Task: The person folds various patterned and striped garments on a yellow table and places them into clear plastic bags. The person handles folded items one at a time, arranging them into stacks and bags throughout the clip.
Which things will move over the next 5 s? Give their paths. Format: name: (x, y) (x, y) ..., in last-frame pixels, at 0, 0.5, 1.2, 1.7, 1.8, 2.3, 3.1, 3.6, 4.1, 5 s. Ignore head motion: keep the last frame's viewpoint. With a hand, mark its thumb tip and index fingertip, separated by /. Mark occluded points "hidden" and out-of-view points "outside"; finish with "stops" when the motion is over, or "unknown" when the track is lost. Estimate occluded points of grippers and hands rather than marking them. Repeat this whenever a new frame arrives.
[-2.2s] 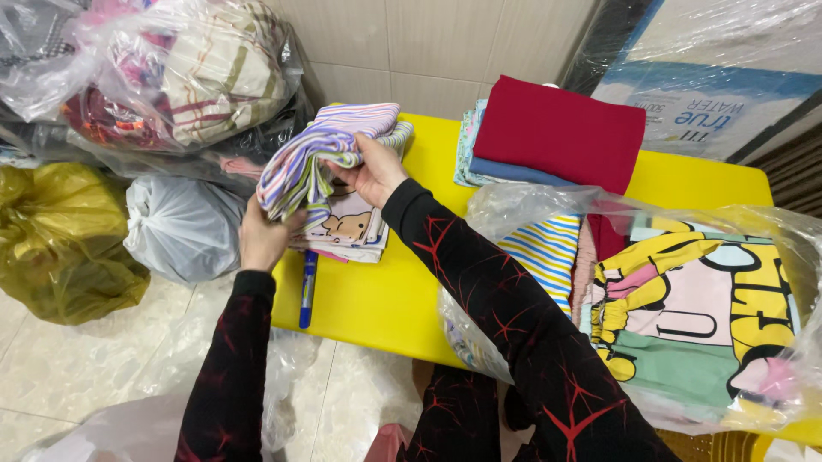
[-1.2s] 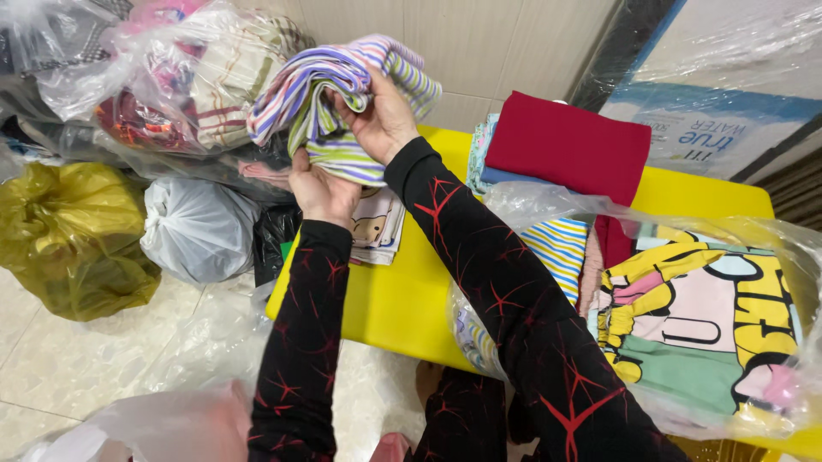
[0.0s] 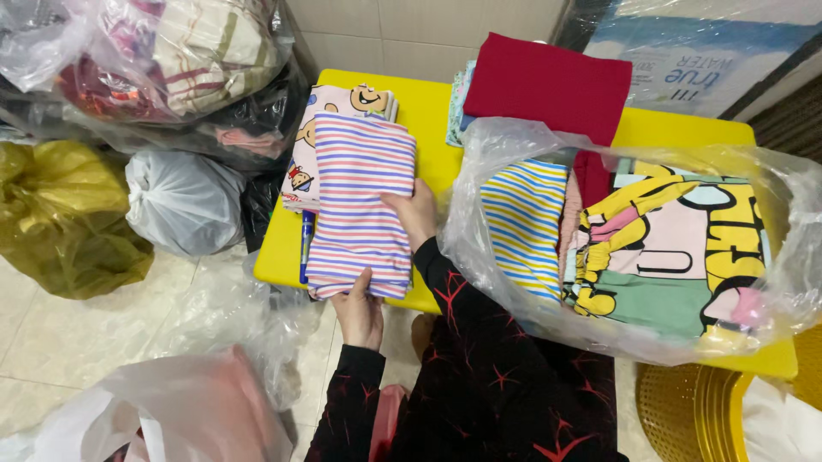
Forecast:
pink and blue striped garment: (363, 203) (366, 200) (335, 223) (726, 236) (769, 234) (541, 229) (567, 207) (577, 208) (572, 220) (536, 220)
green and purple striped garment: hidden hidden (405, 194) (405, 194) (405, 194) (405, 194) (405, 194) (405, 194) (405, 194) (387, 193)
left hand: (366, 271)/(349, 259) (346, 255)/(301, 245) (297, 222)/(290, 190) (622, 154)/(637, 119) (677, 171)/(681, 158) (519, 190)/(486, 169) (499, 197)/(495, 200) (525, 271)/(496, 228) (428, 276)/(421, 250) (348, 213)/(360, 214)
right hand: (382, 195)/(397, 186) (384, 177)/(394, 169) (326, 207)/(341, 160) outside outside (542, 176)/(549, 136) (524, 272)/(518, 233) (530, 252)/(529, 223) (527, 261)/(511, 242) (394, 247)/(393, 206)

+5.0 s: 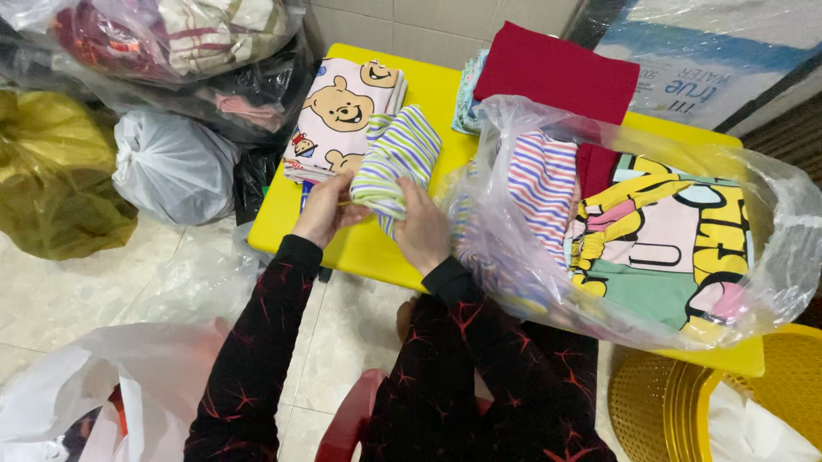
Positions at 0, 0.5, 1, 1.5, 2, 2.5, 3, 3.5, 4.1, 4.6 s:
green and purple striped garment: (396, 164) (416, 193) (644, 224) (555, 208) (561, 177) (553, 193) (541, 219) (538, 218) (544, 189) (534, 192)
clear plastic bag of clothes: (623, 225) (623, 225) (623, 225) (623, 225) (623, 225) (630, 223) (642, 220) (629, 208) (636, 215) (644, 212)
left hand: (353, 183)/(364, 186) (358, 196)/(358, 162) (518, 320)/(538, 277) (555, 234)/(559, 224) (528, 199)/(540, 198) (498, 287)/(489, 292) (532, 205)/(503, 186) (514, 67)/(509, 60) (557, 110)/(568, 56) (481, 190)/(508, 141)
right hand: (398, 218)/(401, 177) (442, 169)/(422, 131) (733, 131)/(701, 88) (573, 143)/(555, 112) (585, 249)/(568, 183) (534, 286)/(522, 271) (517, 196)/(520, 148) (493, 204)/(490, 155) (503, 276)/(489, 212) (512, 274)/(484, 236)

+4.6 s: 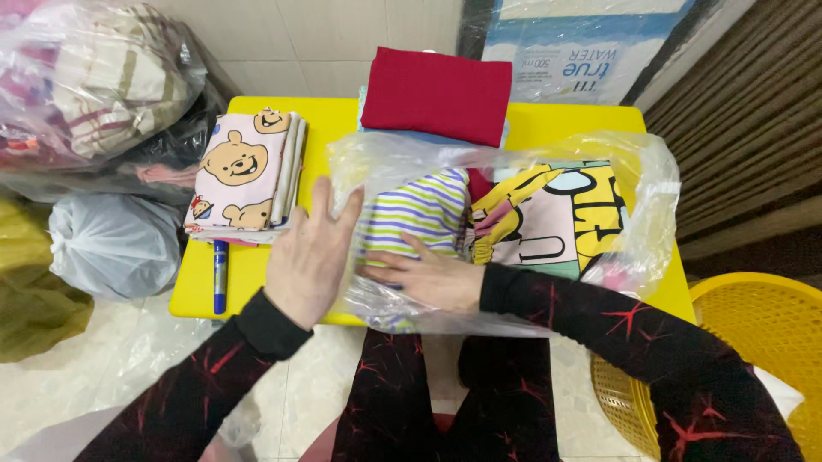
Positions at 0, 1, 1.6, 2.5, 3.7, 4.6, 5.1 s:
green and purple striped garment: (417, 225) (434, 259) (423, 257) (427, 235) stops
blue marker: (220, 276) (220, 276) (220, 276) (220, 276) (252, 289) (347, 222) (347, 222)
clear plastic bag of clothes: (503, 231) (503, 231) (494, 240) (509, 240) (518, 240) stops
left hand: (336, 244)/(356, 192) (408, 291)/(416, 218) (398, 286)/(400, 205) (596, 310)/(625, 231) (251, 312)/(237, 301) (231, 210)/(231, 196) (222, 197)/(220, 201)
right hand: (413, 308)/(378, 277) (427, 196)/(426, 186) (430, 204)/(430, 184) (658, 358)/(646, 343) (315, 379)/(307, 373) (286, 246)/(285, 235) (273, 218)/(286, 203)

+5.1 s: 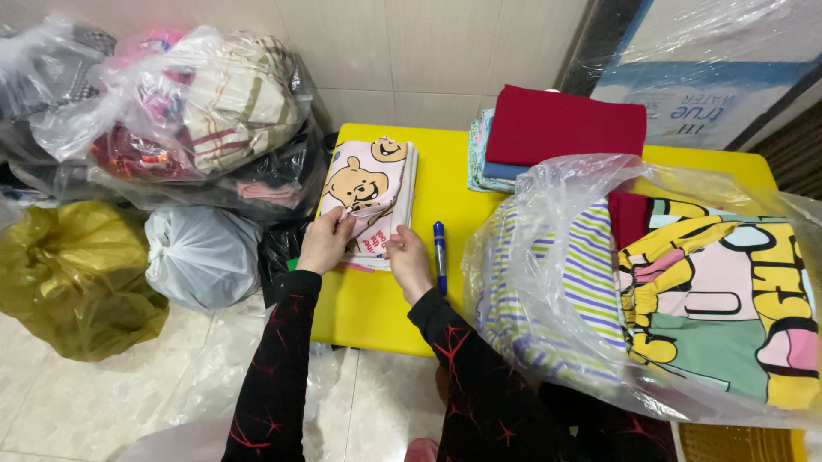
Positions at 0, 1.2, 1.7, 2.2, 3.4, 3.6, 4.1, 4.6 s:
pink Winnie the Pooh garment: (361, 186) (360, 188) (366, 265) (584, 440) (579, 280) (573, 283) (576, 282) (591, 283)
clear plastic bag of clothes: (649, 289) (649, 289) (649, 289) (649, 289) (649, 289) (649, 289) (649, 289) (671, 288)
left hand: (352, 219)/(346, 222) (321, 255)/(355, 248) (332, 303)/(317, 275) outside/(494, 447) (581, 351)/(552, 286) (583, 356)/(558, 288) (589, 344)/(553, 272) (543, 361)/(554, 332)
right hand: (387, 242)/(396, 227) (366, 217)/(376, 205) (393, 247)/(372, 245) outside/(639, 414) (599, 218)/(597, 214) (556, 213)/(567, 205) (555, 216)/(562, 191) (558, 338)/(546, 282)

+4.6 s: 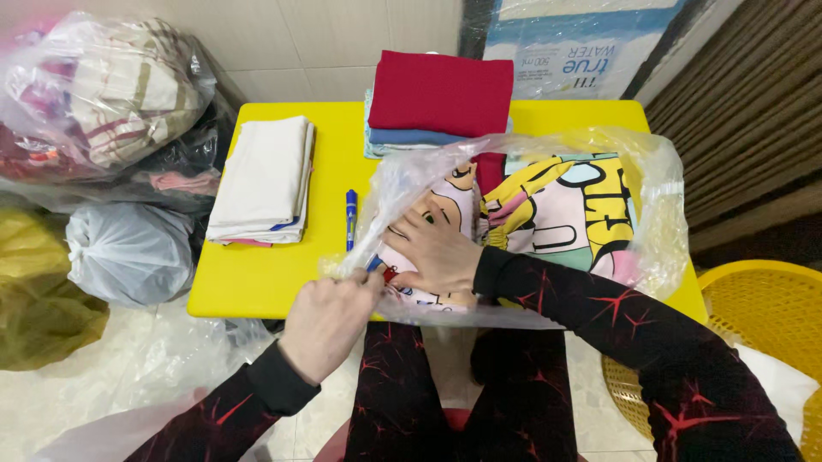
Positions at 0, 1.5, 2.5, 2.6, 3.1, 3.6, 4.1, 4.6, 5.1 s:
pink Winnie the Pooh garment: (434, 231) (435, 210) (424, 225) stops
folded off-white garment: (261, 176) (261, 176) (261, 176) (261, 176) (253, 171) (255, 196) (266, 239) (277, 229) (272, 222)
stack of white, blue and pink clothes: (270, 235) (270, 235) (270, 235) (270, 235) (274, 230) (284, 250) (276, 304) (287, 232) (287, 232)
left hand: (359, 302)/(369, 275) (413, 137)/(418, 102) (470, 296)/(471, 237) (446, 300)/(449, 262) (261, 249)/(263, 227) (279, 262)/(277, 249) (234, 276)/(220, 269) (240, 274)/(233, 276) (206, 239)/(249, 238)
right hand: (397, 284)/(387, 233) (456, 240)/(442, 205) (518, 409)/(503, 349) (482, 450)/(457, 409) (340, 406)/(334, 398) (336, 368)/(331, 364) (311, 296)/(315, 267) (313, 263)/(316, 252) (295, 260)/(296, 252)

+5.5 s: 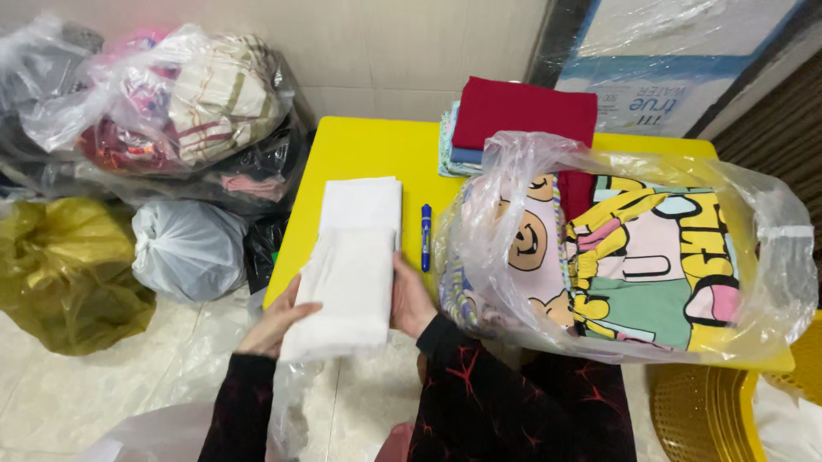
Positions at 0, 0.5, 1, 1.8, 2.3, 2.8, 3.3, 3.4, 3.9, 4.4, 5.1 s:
folded off-white garment: (344, 293) (470, 372) (632, 276) (558, 226) (548, 220) (562, 224) (554, 228) (545, 229) (539, 223) (541, 225) (571, 244)
clear plastic bag of clothes: (616, 250) (616, 250) (616, 250) (616, 250) (629, 244) (648, 246) (617, 240) (609, 247) (612, 245) (661, 232) (660, 240)
left hand: (315, 313)/(308, 280) (420, 397)/(407, 325) (600, 266)/(587, 211) (526, 256)/(521, 191) (532, 324)/(541, 296) (554, 318)/(546, 303) (512, 186)/(477, 152) (494, 165)/(471, 148) (471, 159)/(458, 144) (511, 135)/(512, 118) (442, 231)/(441, 214)
right hand: (388, 264)/(376, 258) (532, 405)/(538, 333) (638, 220)/(616, 218) (561, 297)/(540, 248) (568, 261)/(542, 235) (555, 297)/(533, 265) (521, 251)/(516, 208) (520, 248)/(506, 207) (507, 234)/(505, 197) (502, 233)/(499, 195) (641, 393)/(630, 343)

